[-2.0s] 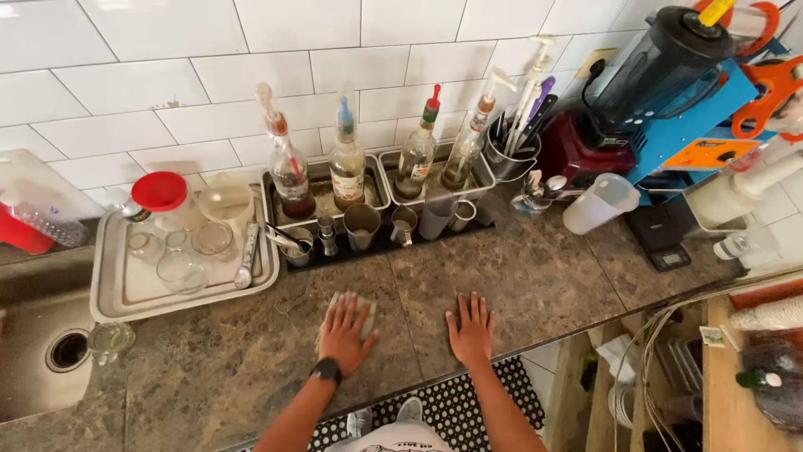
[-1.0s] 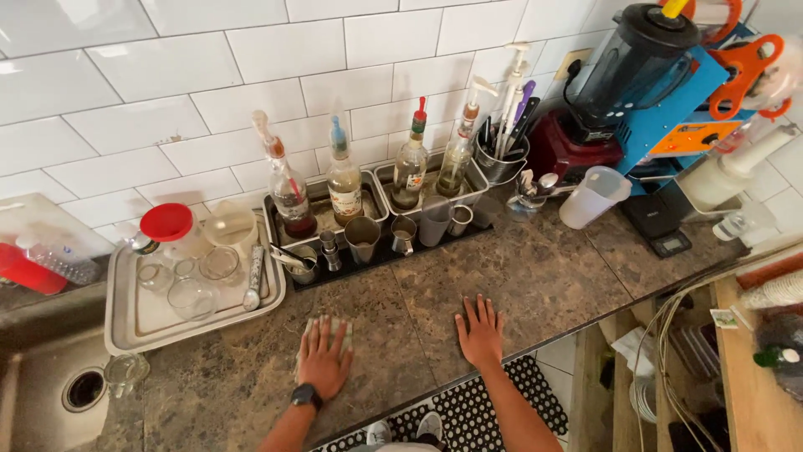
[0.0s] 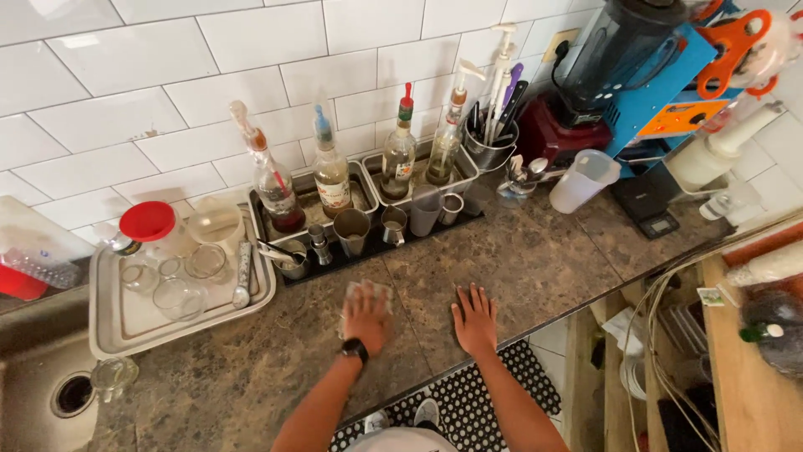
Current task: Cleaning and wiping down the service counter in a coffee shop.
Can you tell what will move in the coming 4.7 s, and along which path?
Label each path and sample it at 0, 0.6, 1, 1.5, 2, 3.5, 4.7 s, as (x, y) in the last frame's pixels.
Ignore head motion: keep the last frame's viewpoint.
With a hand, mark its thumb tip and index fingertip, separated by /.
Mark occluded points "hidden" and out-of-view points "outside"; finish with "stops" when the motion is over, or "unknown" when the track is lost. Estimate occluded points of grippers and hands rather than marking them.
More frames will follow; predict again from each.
small grey-green cleaning cloth: (366, 306) (363, 299) (363, 354) (403, 311) (350, 335) (451, 315) (507, 258)
left hand: (389, 314)/(384, 286) (387, 304)/(384, 280) (388, 371)/(387, 339) (428, 335)/(430, 302) (375, 340)/(367, 312) (400, 312)/(383, 286) (397, 311)/(380, 288)
right hand: (451, 306)/(460, 287) (452, 302)/(458, 286) (453, 304)/(461, 286) (454, 304)/(461, 286) (454, 305)/(461, 287) (446, 334)/(431, 321) (496, 259)/(503, 235)

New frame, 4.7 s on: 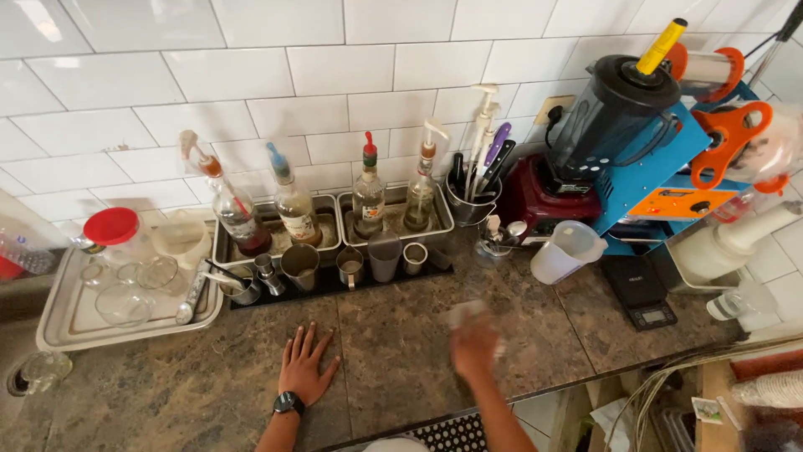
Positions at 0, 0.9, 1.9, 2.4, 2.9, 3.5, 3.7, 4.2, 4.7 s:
small grey-green cleaning cloth: (473, 325) (439, 334) (464, 375) (435, 333) (529, 343) (436, 321) (522, 320) (423, 378) (436, 328)
right hand: (461, 325)/(474, 300) (434, 345)/(432, 316) (446, 370)/(453, 383) (419, 348)/(424, 323) (511, 342)/(525, 323) (436, 334)/(434, 312) (505, 319)/(520, 304) (402, 377)/(408, 380) (421, 336)/(427, 319)

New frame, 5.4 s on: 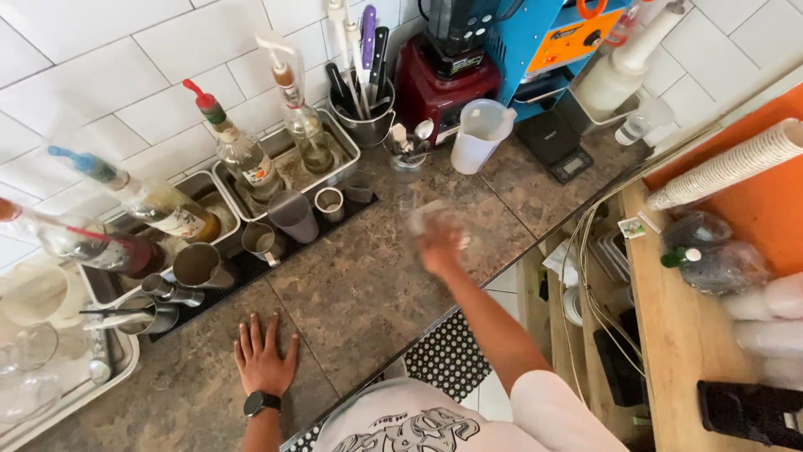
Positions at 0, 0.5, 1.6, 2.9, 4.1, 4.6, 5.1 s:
small grey-green cleaning cloth: (435, 225) (472, 240) (378, 272) (443, 227) (423, 304) (330, 375) (361, 303)
left hand: (297, 338)/(274, 314) (297, 340)/(273, 315) (293, 340)/(269, 317) (292, 341)/(268, 317) (295, 345)/(271, 321) (289, 344)/(266, 319) (280, 356)/(256, 329)
right hand: (423, 236)/(428, 210) (460, 252)/(458, 228) (366, 301)/(364, 272) (424, 232)/(435, 208) (415, 321)/(404, 295) (321, 389)/(313, 376) (350, 322)/(347, 301)

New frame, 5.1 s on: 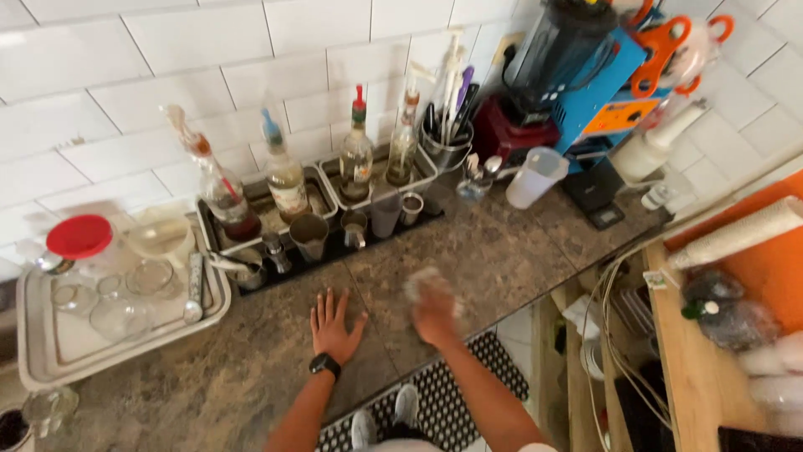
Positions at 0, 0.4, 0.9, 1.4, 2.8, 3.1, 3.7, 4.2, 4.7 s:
small grey-green cleaning cloth: (430, 290) (440, 290) (357, 354) (407, 297) (424, 299) (446, 313) (420, 322) (406, 308) (488, 291)
left hand: (366, 317)/(346, 291) (331, 345)/(314, 323) stops
right hand: (419, 305)/(418, 287) (431, 305)/(428, 288) (346, 369)/(339, 352) (404, 307)/(402, 289) (418, 309)/(425, 290) (438, 328)/(440, 308) (415, 335)/(407, 311) (399, 324)/(398, 300) (469, 296)/(476, 276)

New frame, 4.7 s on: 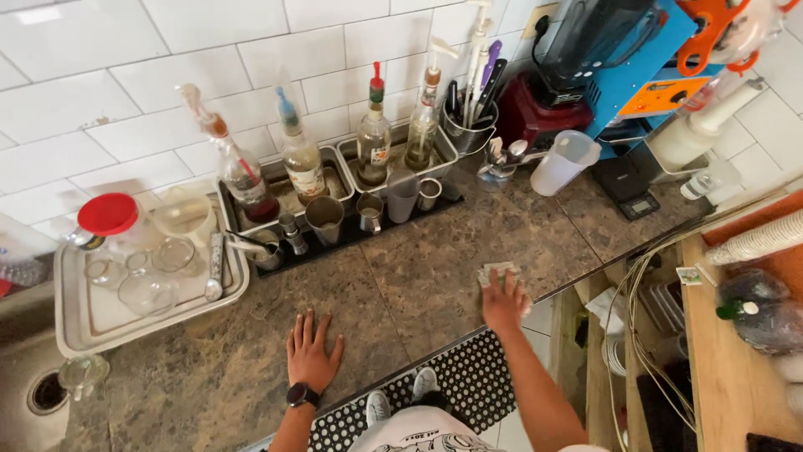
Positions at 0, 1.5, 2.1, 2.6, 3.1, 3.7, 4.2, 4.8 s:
small grey-green cleaning cloth: (502, 285) (548, 254) (544, 262) (514, 278) (500, 253) (506, 247) (547, 253) (524, 252)
left hand: (341, 336)/(326, 313) (422, 305)/(404, 279) stops
right hand: (482, 289)/(490, 269) (527, 258)/(536, 239) (527, 268)/(531, 248) (508, 295)/(503, 275) (489, 270)/(489, 246) (494, 263)/(496, 241) (528, 259)/(534, 240) (509, 264)/(507, 245)

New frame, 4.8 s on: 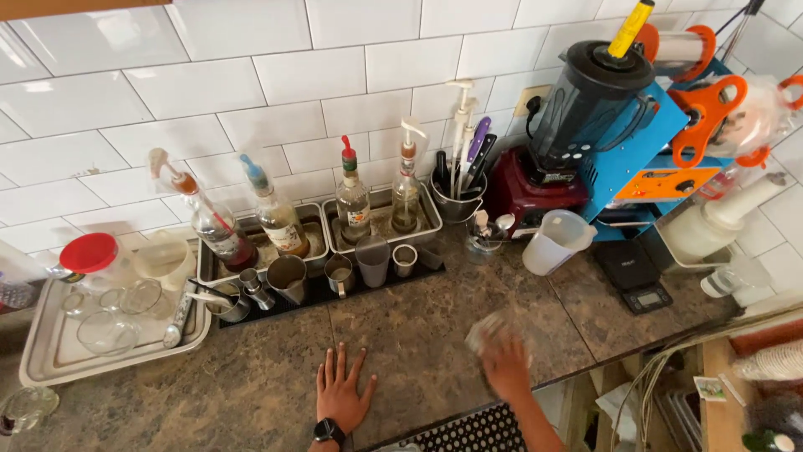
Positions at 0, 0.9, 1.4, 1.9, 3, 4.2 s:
small grey-green cleaning cloth: (494, 339) (455, 326) (496, 335) (469, 361) (408, 371) (296, 372)
left hand: (376, 380)/(362, 350) (377, 381)/(362, 350) (376, 382)/(362, 351) (376, 383)/(361, 352) (365, 369)/(354, 343) (327, 379)/(299, 347)
right hand: (476, 351)/(478, 328) (443, 343)/(443, 318) (474, 348)/(481, 323) (455, 364)/(467, 347) (403, 388)/(405, 366) (440, 368)/(466, 349)

